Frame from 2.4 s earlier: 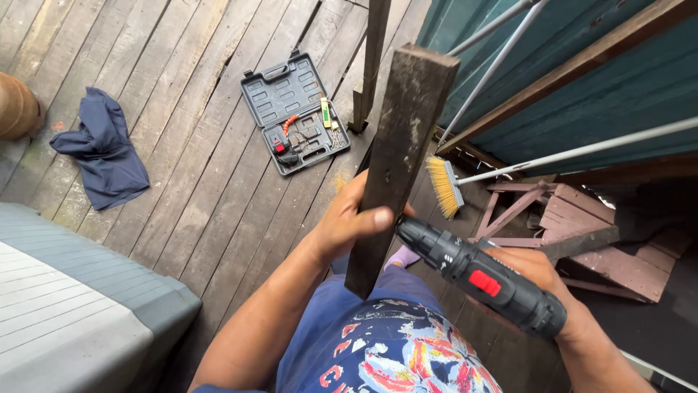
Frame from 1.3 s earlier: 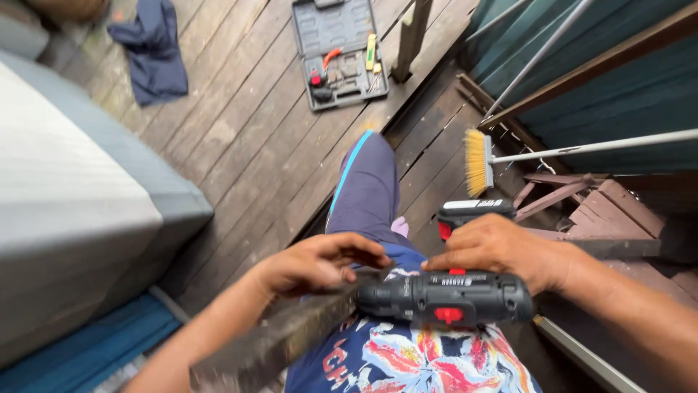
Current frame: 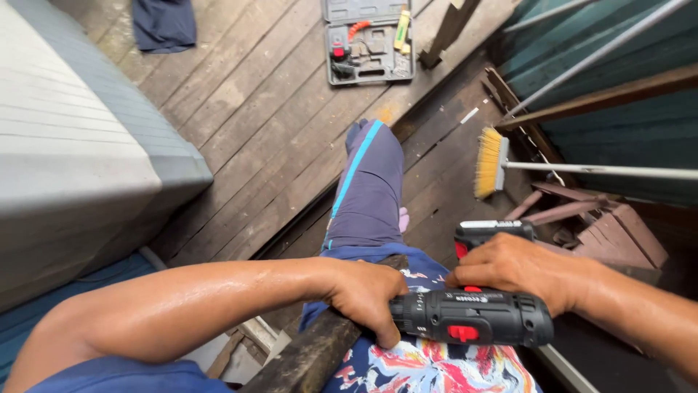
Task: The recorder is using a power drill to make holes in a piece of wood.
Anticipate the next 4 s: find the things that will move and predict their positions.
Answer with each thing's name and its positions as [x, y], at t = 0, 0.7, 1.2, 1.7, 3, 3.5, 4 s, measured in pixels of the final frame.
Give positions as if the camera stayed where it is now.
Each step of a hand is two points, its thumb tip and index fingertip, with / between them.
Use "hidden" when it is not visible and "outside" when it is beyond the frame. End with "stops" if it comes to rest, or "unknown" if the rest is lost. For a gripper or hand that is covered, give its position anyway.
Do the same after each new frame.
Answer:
dark wooden plank: [322, 344] [298, 315] [366, 172] [383, 171] [384, 174] [362, 161] [402, 115]
black and red cordless drill: [469, 312] [481, 298] [490, 270] [488, 285] [508, 306] [550, 313] [575, 301]
left hand: [384, 348]/[385, 327] [396, 305]/[425, 283] [413, 185]/[386, 171] [424, 186]/[400, 169] [419, 189]/[401, 162] [355, 196]/[389, 169] [413, 172]/[407, 151]
right hand: [479, 318]/[452, 287] [486, 302]/[456, 273] [482, 294]/[475, 271] [488, 309]/[484, 286] [497, 328]/[486, 300] [529, 328]/[532, 313] [540, 319]/[550, 302]

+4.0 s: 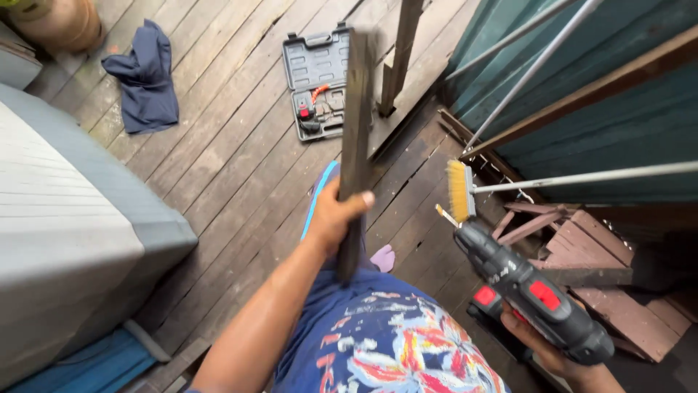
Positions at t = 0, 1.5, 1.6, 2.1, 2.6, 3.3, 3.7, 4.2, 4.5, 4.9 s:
dark wooden plank: [356, 155] [330, 139] [317, 135] [338, 109] [343, 96] [363, 15] [408, 24] [450, 41] [471, 47] [487, 54]
black and red cordless drill: [531, 297] [509, 167] [508, 144] outside [475, 15] [445, 210] [467, 220] [480, 239] [482, 243] [486, 241]
left hand: [371, 200]/[366, 185] [372, 203]/[354, 186] [358, 195]/[341, 183] [352, 162]/[344, 134] [353, 134]/[348, 129] [371, 94]/[361, 61] [383, 100]/[373, 76] [400, 111]/[392, 87] [407, 125]/[403, 95] [410, 135]/[404, 100]
right hand: [506, 320]/[511, 302] [481, 180]/[486, 171] [475, 157]/[482, 147] [474, 22]/outside [474, 33]/outside [415, 224]/[427, 206] [436, 236]/[454, 221] [449, 248]/[464, 227] [451, 251]/[469, 234] [455, 247]/[478, 228]

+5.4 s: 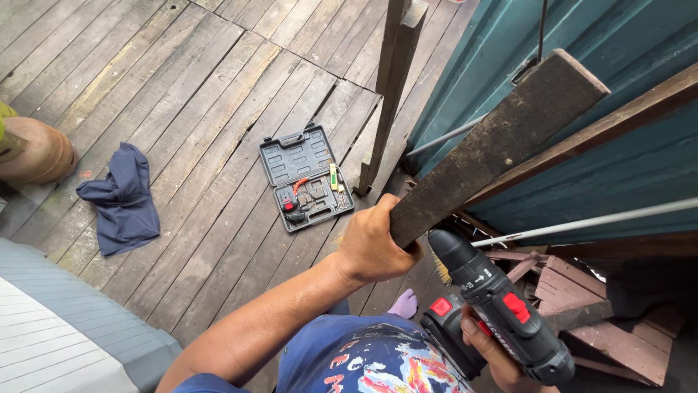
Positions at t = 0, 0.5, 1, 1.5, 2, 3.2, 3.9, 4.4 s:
dark wooden plank: [474, 164] [465, 164] [360, 126] [418, 156] [407, 157] [424, 166] [448, 174] [455, 180]
black and red cordless drill: [499, 311] [491, 310] [533, 337] [532, 329] [515, 326] [485, 306] stops
left hand: [414, 240]/[403, 211] [412, 234]/[400, 204] [366, 187]/[346, 166] [413, 239]/[409, 217] [407, 232]/[399, 194] [398, 228]/[377, 195] [407, 238]/[395, 206] [402, 247]/[390, 217]
right hand: [468, 326]/[470, 302] [464, 327]/[465, 303] [498, 348]/[500, 312] [494, 342]/[494, 305] [483, 340]/[485, 308] [462, 332]/[464, 319] [462, 326]/[463, 314] [459, 323]/[460, 309]

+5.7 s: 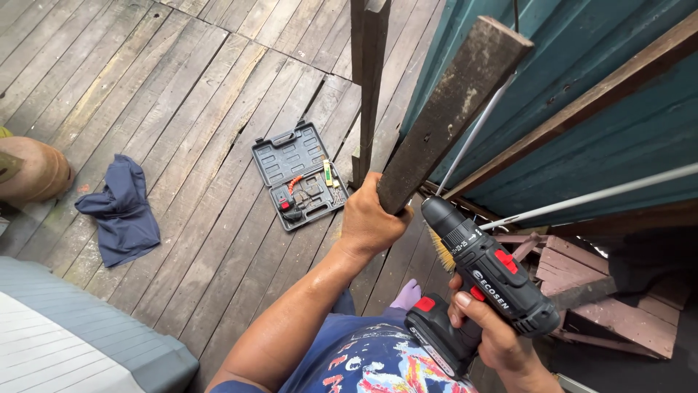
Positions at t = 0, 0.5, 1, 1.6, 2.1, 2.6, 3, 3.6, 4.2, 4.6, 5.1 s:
dark wooden plank: [436, 131] [436, 133] [437, 134] [441, 135] [444, 138] [437, 142] [424, 140] [445, 144] [454, 142] [458, 148] [453, 150]
black and red cordless drill: [485, 273] [485, 277] [483, 279] [486, 283] [488, 284] [485, 272] [477, 272] [485, 282] [494, 288] [492, 285] [487, 289]
left hand: [404, 204]/[387, 184] [405, 202]/[388, 182] [404, 201]/[388, 183] [407, 203]/[389, 182] [408, 203]/[390, 185] [408, 213]/[391, 186] [406, 207]/[388, 186] [412, 209]/[395, 184] [416, 208]/[400, 185] [425, 222]/[408, 197] [421, 219]/[406, 196]
right hand: [462, 296]/[458, 270] [460, 303]/[457, 281] [456, 301]/[453, 287] [458, 305]/[456, 290] [461, 306]/[460, 287] [464, 295]/[465, 264] [454, 296]/[454, 275] [461, 304]/[462, 284] [469, 310]/[467, 291] [469, 303]/[470, 284] [462, 309]/[463, 294]

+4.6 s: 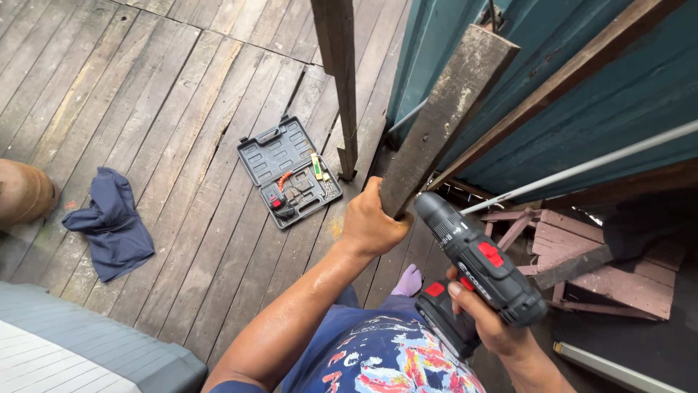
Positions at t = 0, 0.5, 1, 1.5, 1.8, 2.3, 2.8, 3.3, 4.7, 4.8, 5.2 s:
dark wooden plank: [434, 133] [429, 135] [447, 142] [425, 135] [375, 133] [425, 151] [405, 168] [369, 193] [398, 171] [401, 173] [402, 161]
black and red cordless drill: [478, 267] [473, 272] [482, 268] [471, 262] [524, 299] [572, 299] [571, 303] [498, 309] [456, 298] [455, 293] [456, 285]
left hand: [407, 211]/[388, 187] [403, 208]/[386, 186] [409, 215]/[395, 185] [401, 202]/[386, 180] [369, 202]/[363, 177] [400, 261]/[393, 207] [402, 255]/[401, 224] [362, 218]/[369, 207] [373, 241]/[366, 214] [376, 240]/[369, 214] [374, 232]/[365, 205]
right hand: [456, 287]/[455, 268] [450, 294]/[450, 279] [457, 284]/[455, 270] [449, 283]/[449, 271] [493, 318]/[490, 283] [534, 321]/[540, 277] [535, 326]/[543, 288] [476, 328]/[483, 307] [437, 320]/[439, 313] [436, 318]/[438, 310] [436, 318]/[437, 305]

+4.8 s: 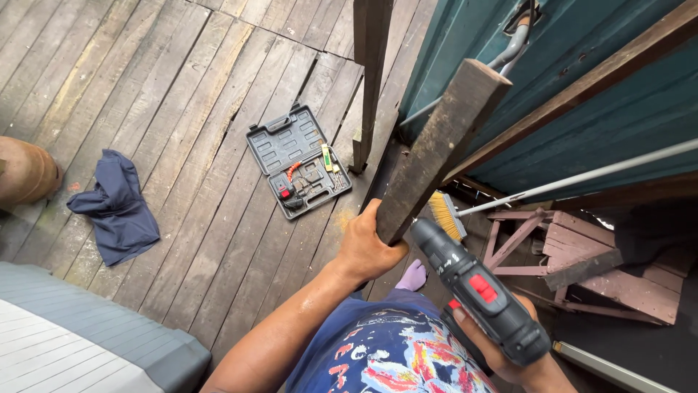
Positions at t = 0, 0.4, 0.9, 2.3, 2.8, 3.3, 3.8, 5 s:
dark wooden plank: [430, 168] [430, 155] [401, 152] [356, 166] [351, 176] [360, 176] [391, 183] [345, 154]
black and red cordless drill: [480, 293] [481, 285] [503, 300] hidden [486, 302] [466, 299] [473, 305] [541, 304]
left hand: [400, 236]/[393, 209] [398, 228]/[389, 200] [394, 231]/[391, 209] [368, 210]/[360, 183] [370, 235]/[364, 225] [370, 243]/[368, 219] [373, 253]/[373, 231] [353, 208]/[344, 185]
right hand: [459, 317]/[462, 309] [460, 317]/[461, 304] [481, 328]/[485, 311] unknown

